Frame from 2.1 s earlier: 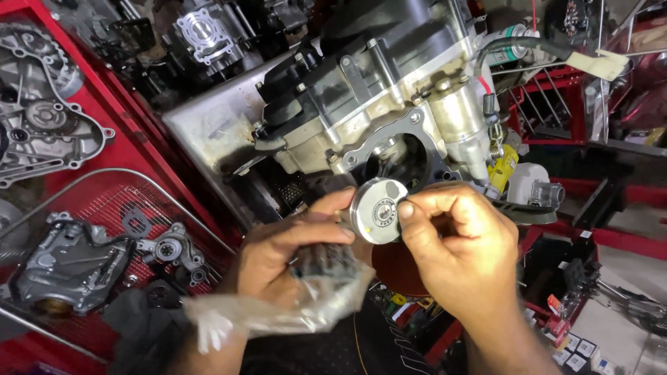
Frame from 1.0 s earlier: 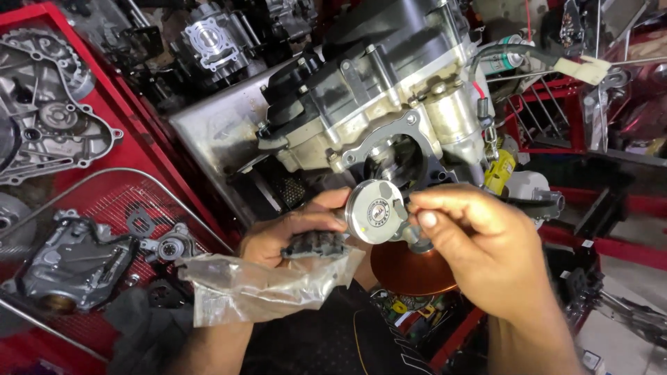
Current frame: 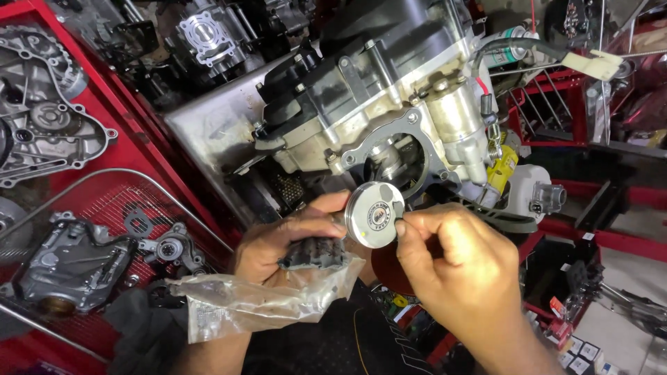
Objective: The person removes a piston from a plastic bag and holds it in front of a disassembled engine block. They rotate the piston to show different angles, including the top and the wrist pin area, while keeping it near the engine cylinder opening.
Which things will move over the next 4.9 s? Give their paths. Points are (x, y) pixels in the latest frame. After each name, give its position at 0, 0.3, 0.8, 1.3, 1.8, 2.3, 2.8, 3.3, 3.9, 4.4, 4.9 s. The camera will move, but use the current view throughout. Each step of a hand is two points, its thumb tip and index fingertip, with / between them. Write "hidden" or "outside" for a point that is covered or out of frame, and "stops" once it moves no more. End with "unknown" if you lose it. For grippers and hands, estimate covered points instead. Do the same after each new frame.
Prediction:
clear plastic bag with dark putty: (274, 290) (273, 287) (271, 288) (269, 287) (267, 283) (259, 284) (258, 283) (264, 285) (257, 284) (260, 287) (261, 282)
left hand: (324, 266)/(340, 234) (323, 270)/(335, 229) (319, 272)/(333, 229) (315, 285)/(333, 232) (324, 275)/(337, 237) (311, 260)/(326, 219) (304, 272)/(330, 231) (316, 272)/(334, 234) (308, 268)/(328, 231) (314, 275)/(333, 237) (325, 268)/(341, 234)
right hand: (403, 226)/(414, 229) (412, 238)/(408, 225) (413, 233)/(406, 214) (408, 237)/(406, 212) (418, 231)/(413, 205) (407, 213)/(398, 208) (405, 214)/(404, 210) (411, 248)/(411, 213) (397, 215)/(399, 190) (401, 211)/(401, 204) (411, 204)/(411, 194)

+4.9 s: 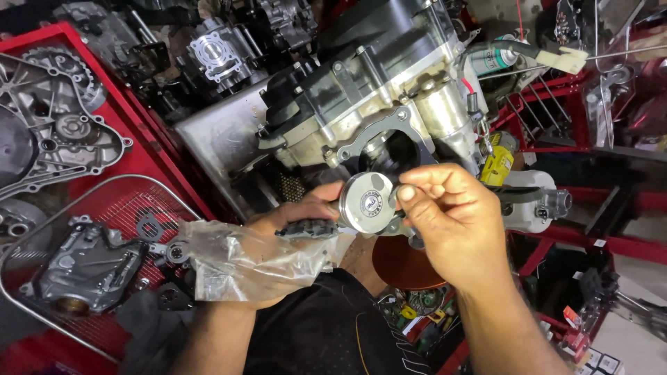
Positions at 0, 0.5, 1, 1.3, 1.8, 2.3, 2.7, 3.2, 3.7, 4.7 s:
clear plastic bag with dark putty: (261, 259) (258, 257) (263, 255) (256, 251) (254, 250) (261, 249) (266, 248) (261, 249) (254, 254) (253, 244)
left hand: (321, 248)/(334, 216) (319, 256)/(332, 213) (303, 255)/(329, 209) (299, 273)/(326, 209) (299, 264)/(324, 208) (298, 259)/(325, 207) (275, 243)/(324, 191) (285, 251)/(323, 207) (306, 257)/(324, 218) (297, 247)/(322, 208)
right hand: (401, 192)/(401, 182) (394, 200)/(393, 193) (424, 209)/(412, 200) (382, 234)/(377, 210) (374, 229)/(372, 211) (370, 235)/(363, 222) (373, 238)/(376, 214) (382, 222)/(379, 203) (376, 228)/(374, 218) (382, 226)/(372, 212)

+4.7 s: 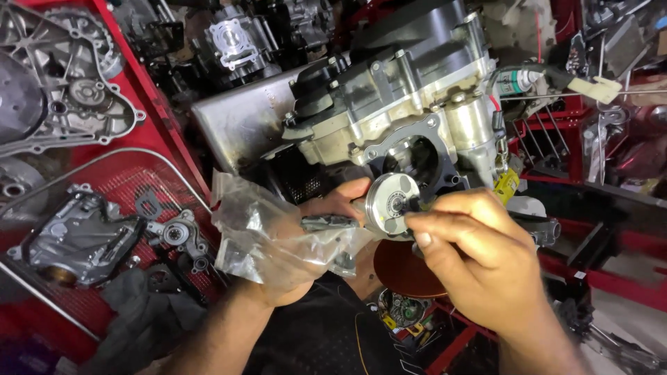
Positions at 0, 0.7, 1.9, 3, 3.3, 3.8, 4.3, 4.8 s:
left hand: (332, 245)/(356, 209) (335, 241)/(360, 193) (335, 248)/(358, 211) (329, 245)/(355, 205) (331, 245)/(355, 190) (335, 242)/(357, 196) (337, 245)/(355, 212) (334, 253)/(353, 216)
right hand: (415, 234)/(406, 219) (402, 226)/(401, 219) (406, 247)/(405, 221) (412, 228)/(384, 204) (406, 217)/(387, 199) stops

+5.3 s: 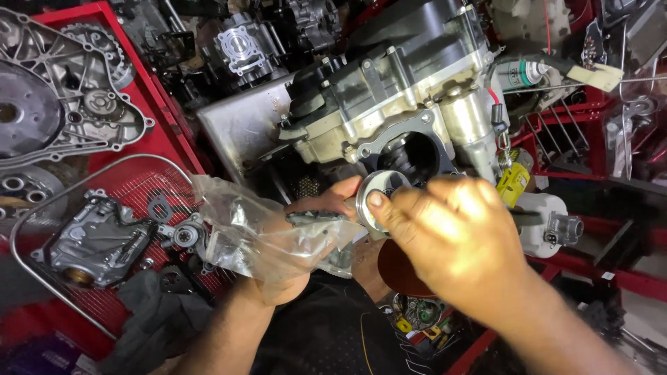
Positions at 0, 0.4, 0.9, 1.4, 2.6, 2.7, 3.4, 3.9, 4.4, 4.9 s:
left hand: (324, 238)/(349, 198) (323, 237)/(347, 205) (316, 242)/(347, 204) (309, 257)/(346, 210) (321, 248)/(348, 201) (336, 246)/(356, 203) (300, 237)/(343, 188) (301, 251)/(345, 207) (303, 251)/(345, 205) (309, 257)/(344, 209)
right hand: (393, 214)/(378, 196) (390, 207)/(375, 195) (407, 208)/(384, 194) (406, 217)/(385, 206) (387, 236)/(388, 231) (386, 244)/(384, 237) (397, 208)/(374, 196) (411, 209)/(386, 194) (392, 218)/(375, 197) (397, 207)/(379, 195)

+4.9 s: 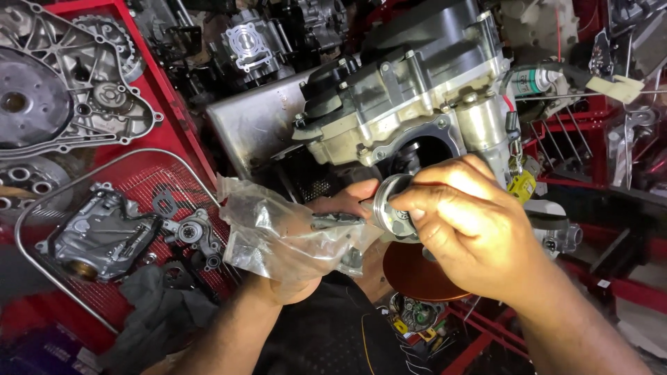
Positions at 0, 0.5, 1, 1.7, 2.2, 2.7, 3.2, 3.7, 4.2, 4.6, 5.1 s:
left hand: (328, 256)/(361, 209) (328, 258)/(361, 210) (299, 223)/(366, 207) (330, 246)/(370, 202) (304, 202)/(363, 202) (336, 232)/(374, 207) (334, 256)/(369, 202) (325, 250)/(359, 191) (296, 221)/(359, 204) (331, 251)/(369, 202) (341, 255)/(364, 194)
right hand: (416, 208)/(397, 196) (418, 204)/(402, 196) (417, 228)/(399, 207) (396, 211)/(408, 219) (409, 239)/(404, 215) (411, 234)/(402, 211) (395, 204)/(406, 214) (414, 239)/(400, 211) (415, 221)/(397, 203) (408, 244)/(412, 226) (403, 232)/(406, 233)

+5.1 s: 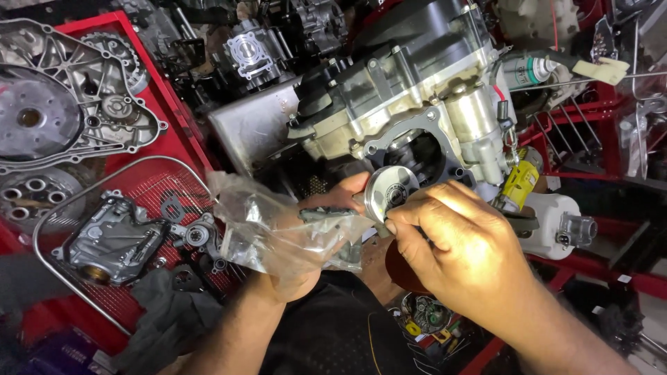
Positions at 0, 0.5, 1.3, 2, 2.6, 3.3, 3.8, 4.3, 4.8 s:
left hand: (332, 244)/(355, 186) (335, 234)/(362, 197) (341, 232)/(359, 200) (338, 236)/(359, 199) (336, 234)/(356, 195) (336, 238)/(363, 196) (343, 237)/(358, 204) (339, 238)/(360, 198) (336, 236)/(361, 186)
right hand: (393, 220)/(397, 222) (414, 237)/(403, 216) (415, 239)/(398, 218) (417, 239)/(401, 217) (412, 245)/(405, 217) (395, 235)/(404, 225) (406, 219)/(390, 201) (413, 225)/(394, 198) (396, 215)/(385, 195)

